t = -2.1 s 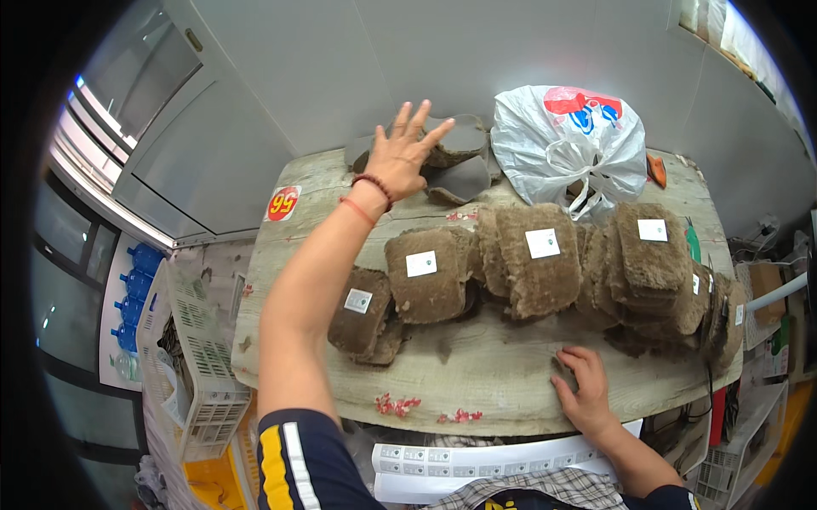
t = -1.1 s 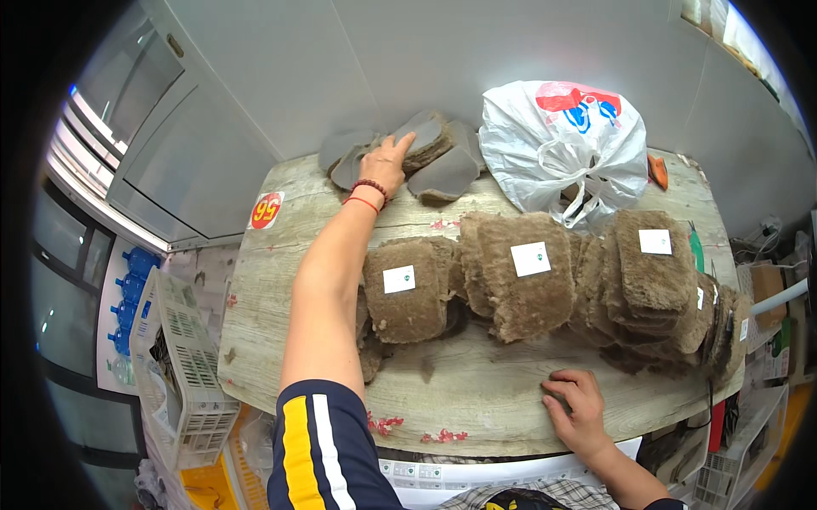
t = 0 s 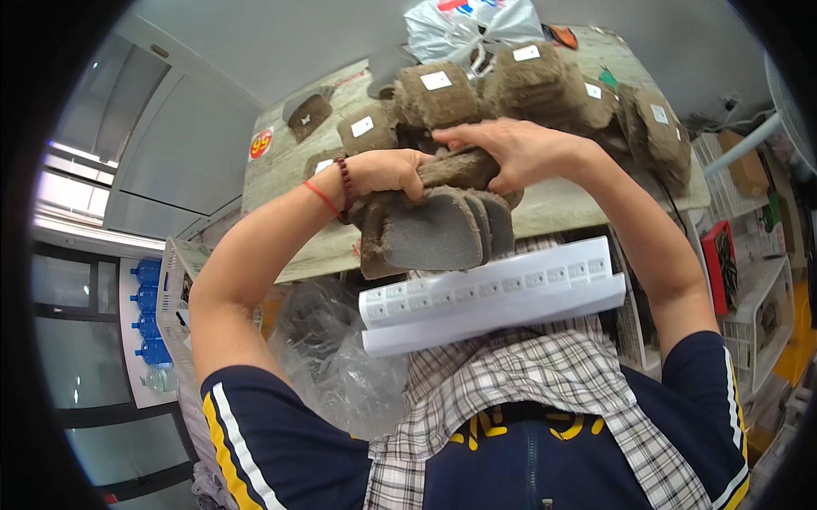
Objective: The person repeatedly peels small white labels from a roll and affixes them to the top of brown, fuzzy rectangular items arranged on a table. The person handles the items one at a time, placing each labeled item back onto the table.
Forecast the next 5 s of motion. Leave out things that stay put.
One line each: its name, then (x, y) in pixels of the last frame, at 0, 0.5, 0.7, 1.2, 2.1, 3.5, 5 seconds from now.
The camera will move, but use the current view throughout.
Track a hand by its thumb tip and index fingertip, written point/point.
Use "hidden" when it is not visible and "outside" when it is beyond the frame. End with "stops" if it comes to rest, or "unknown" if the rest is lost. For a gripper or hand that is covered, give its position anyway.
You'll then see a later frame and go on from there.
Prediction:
white label sheet: (492, 296) (492, 296) (492, 296) (492, 296) (492, 296) (492, 296) (520, 307)
stack of brown fuzzy pads: (434, 222) (436, 226) (436, 224) (474, 236) (513, 198) (512, 192) (504, 204)
left hand: (415, 201)/(448, 182) (410, 217)/(437, 191) (408, 219)/(429, 192) (435, 241)/(446, 206) (462, 201)/(451, 177) (462, 189)/(428, 169) (444, 296)/(447, 283)
right hand: (494, 182)/(445, 132) (514, 194)/(525, 181) (507, 203)/(541, 153) (493, 226)/(500, 186) (554, 185)/(540, 169) (522, 146)/(526, 144) (475, 296)/(469, 287)

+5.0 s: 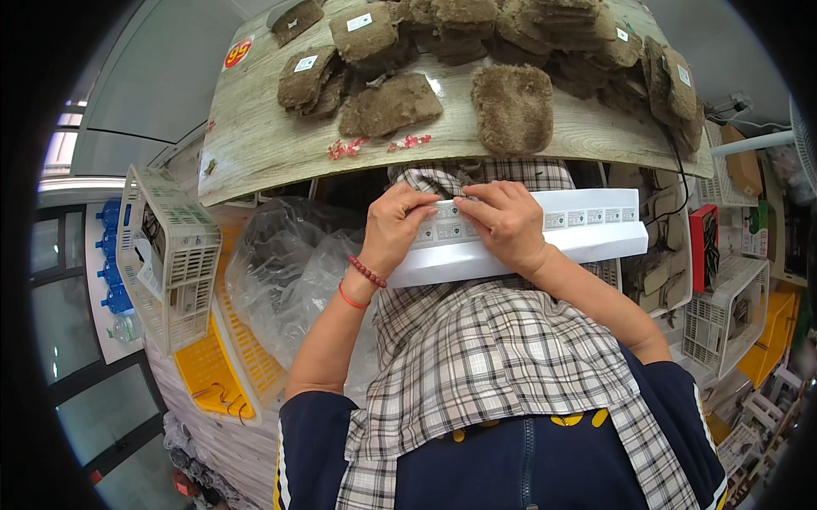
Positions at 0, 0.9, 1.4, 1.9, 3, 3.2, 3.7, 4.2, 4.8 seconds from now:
brown fuzzy pad: (513, 108) (513, 108) (513, 108) (513, 108) (513, 108) (513, 108) (513, 108) (513, 108) (525, 94)
small white label: (447, 208) (448, 210) (449, 210) (521, 104) (517, 111) (514, 112) (510, 109) (501, 102) (541, 87)
left hand: (430, 211)/(436, 196) (439, 205)/(440, 201) (429, 198)/(432, 202) (499, 149)/(510, 121) (512, 161)/(518, 107) (522, 170)/(515, 105) (533, 169)/(517, 102) (525, 167)/(511, 97) (398, 201)/(398, 190)
right hand: (468, 213)/(462, 201) (464, 212)/(466, 208) (466, 227)/(469, 220) (538, 93)/(540, 97) (531, 100)/(535, 101) (528, 102)/(534, 101) (544, 95)/(552, 93) (532, 93)/(537, 98) (571, 88)/(572, 89)

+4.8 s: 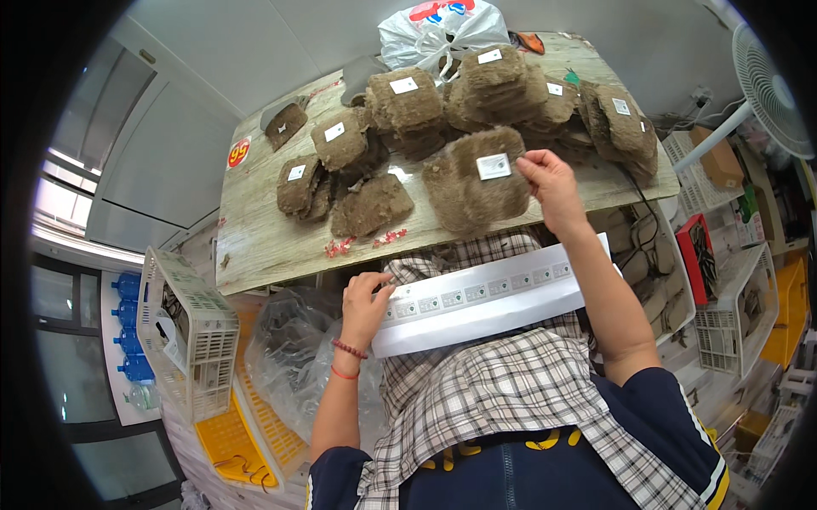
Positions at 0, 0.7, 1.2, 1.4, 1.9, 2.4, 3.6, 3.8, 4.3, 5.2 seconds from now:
white label sheet: (492, 296) (494, 299) (495, 303) (496, 302) (499, 302) (501, 304) (501, 308) (502, 309) (502, 308) (496, 306)
brown fuzzy pad: (477, 177) (537, 184) stops
small white label: (493, 166) (536, 178) stops
small white label: hidden (408, 297) (412, 295) (415, 297) (415, 296) (415, 297) (425, 297) (426, 297) (423, 295) (469, 213)
left hand: (388, 288)/(387, 279) (393, 301)/(396, 291) (407, 302)/(408, 293) (409, 297)/(410, 293) (408, 293)/(409, 291) (409, 293)/(409, 293) (416, 295)/(417, 293) (416, 294)/(417, 294) (416, 292)/(416, 292) (396, 276)/(395, 268)
right hand: (518, 161)/(519, 160) (426, 293)/(421, 285) (429, 295)/(423, 287) (435, 294)/(424, 288) (437, 297)/(423, 284) (434, 304)/(423, 290) (436, 294)/(439, 292) (436, 293)/(436, 290) (436, 291)/(433, 290) (484, 211)/(485, 211)

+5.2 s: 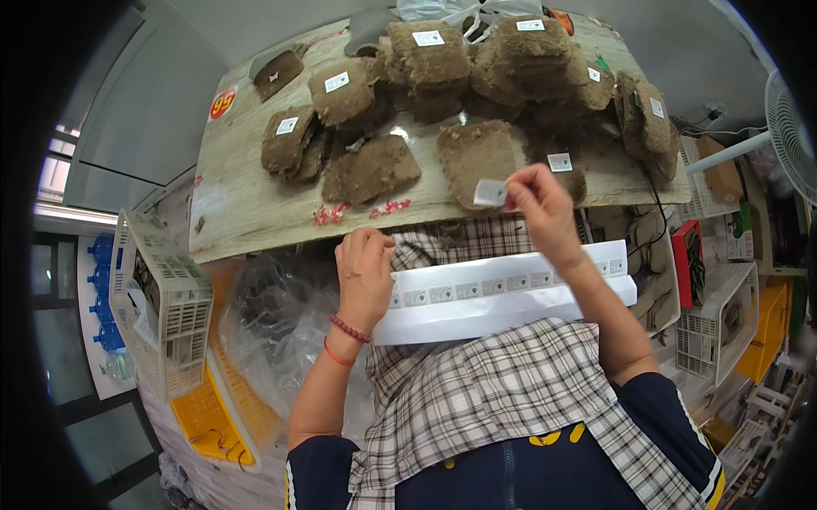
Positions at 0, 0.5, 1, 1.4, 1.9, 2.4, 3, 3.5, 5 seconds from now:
brown fuzzy pad: (479, 164) (479, 164) (479, 164) (479, 164) (479, 164) (474, 162) (554, 166) stops
small white label: (490, 193) (479, 163) (475, 162) (475, 161) (473, 163) (475, 154) (555, 158) stops
small white label: hidden hidden hidden hidden hidden hidden (388, 272) (394, 275) (478, 165)
left hand: (393, 253)/(393, 243) (465, 215)/(473, 184) (467, 216)/(475, 185) (475, 217)/(477, 188) (481, 220)/(477, 182) (451, 208)/(449, 173) (383, 279)/(380, 261) (384, 275)/(384, 273) (461, 209)/(467, 177)
right hand: (505, 191)/(506, 192) (491, 146)/(496, 148) (488, 146)/(492, 147) (486, 147)/(492, 145) (488, 151)/(503, 132) (490, 142)/(499, 134) (509, 188)/(509, 174) (410, 283)/(400, 275) (485, 149)/(486, 150)

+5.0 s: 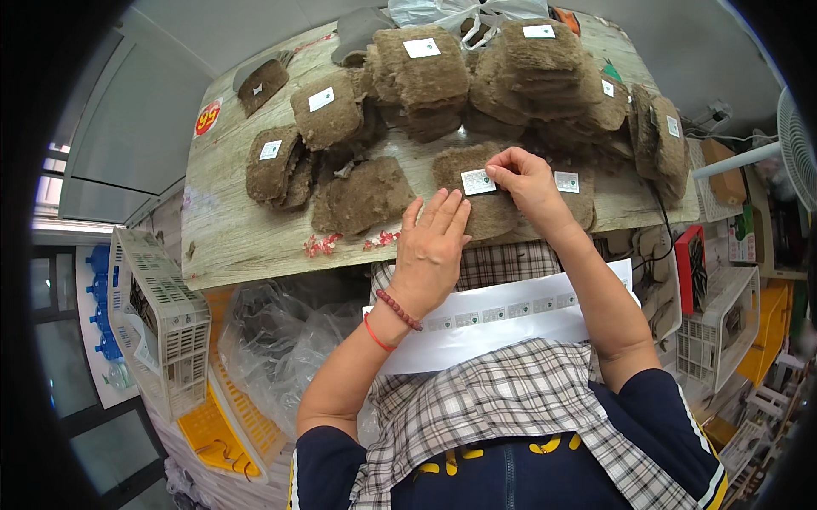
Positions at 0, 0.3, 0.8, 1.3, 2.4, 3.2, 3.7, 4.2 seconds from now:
white label sheet: (500, 321) (500, 321) (500, 321) (500, 321) (506, 310) (480, 320) (457, 300) (465, 309)
brown fuzzy pad: (476, 190) (476, 190) (476, 190) (473, 180) (558, 187) stops
small white label: (479, 181) (477, 180) (477, 177) (475, 173) (564, 180) stops
left hand: (460, 237)/(467, 203) (462, 238)/(467, 203) (496, 239)/(476, 176) (489, 231)/(473, 178) (468, 303)/(478, 265) (352, 327)/(335, 317) (321, 317)/(309, 287) (300, 340)/(297, 324)
right hand: (487, 168)/(488, 169) (486, 169)/(488, 167) (484, 172)/(488, 158) (489, 156)/(498, 151) (528, 301)/(523, 264) (586, 274)/(608, 244) (588, 257)/(588, 222) (581, 273)/(578, 246)

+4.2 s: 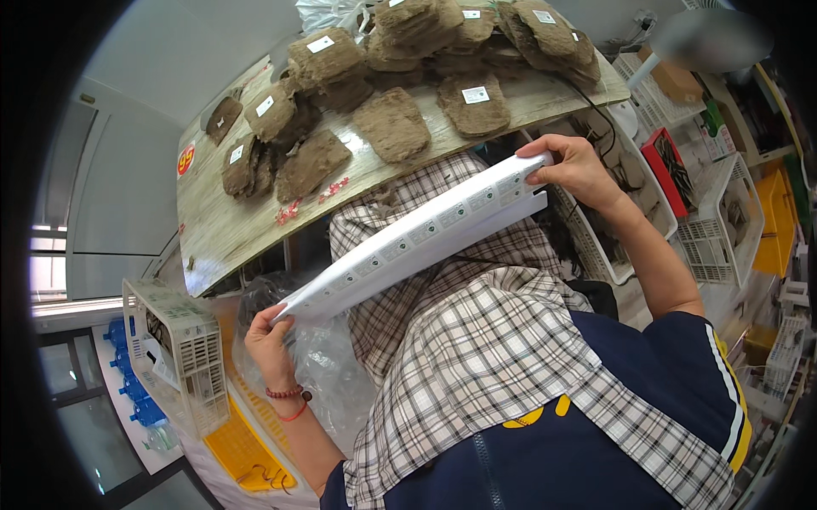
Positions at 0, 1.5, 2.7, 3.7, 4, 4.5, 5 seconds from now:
white label sheet: (415, 238) (410, 265) (397, 271) (411, 278) (415, 274) (415, 275) (407, 271)
left hand: (288, 320)/(281, 305) (287, 270)/(292, 258) (393, 240)/(390, 233) (332, 289)/(332, 287) (306, 299)/(306, 301) (389, 254)/(386, 255) (374, 255)/(374, 247)
right hand: (531, 179)/(519, 155) (494, 184)/(507, 183) (470, 207)/(473, 195) (432, 231)/(440, 227) (424, 239)/(431, 234) (418, 247)/(425, 239) (481, 203)/(483, 196)

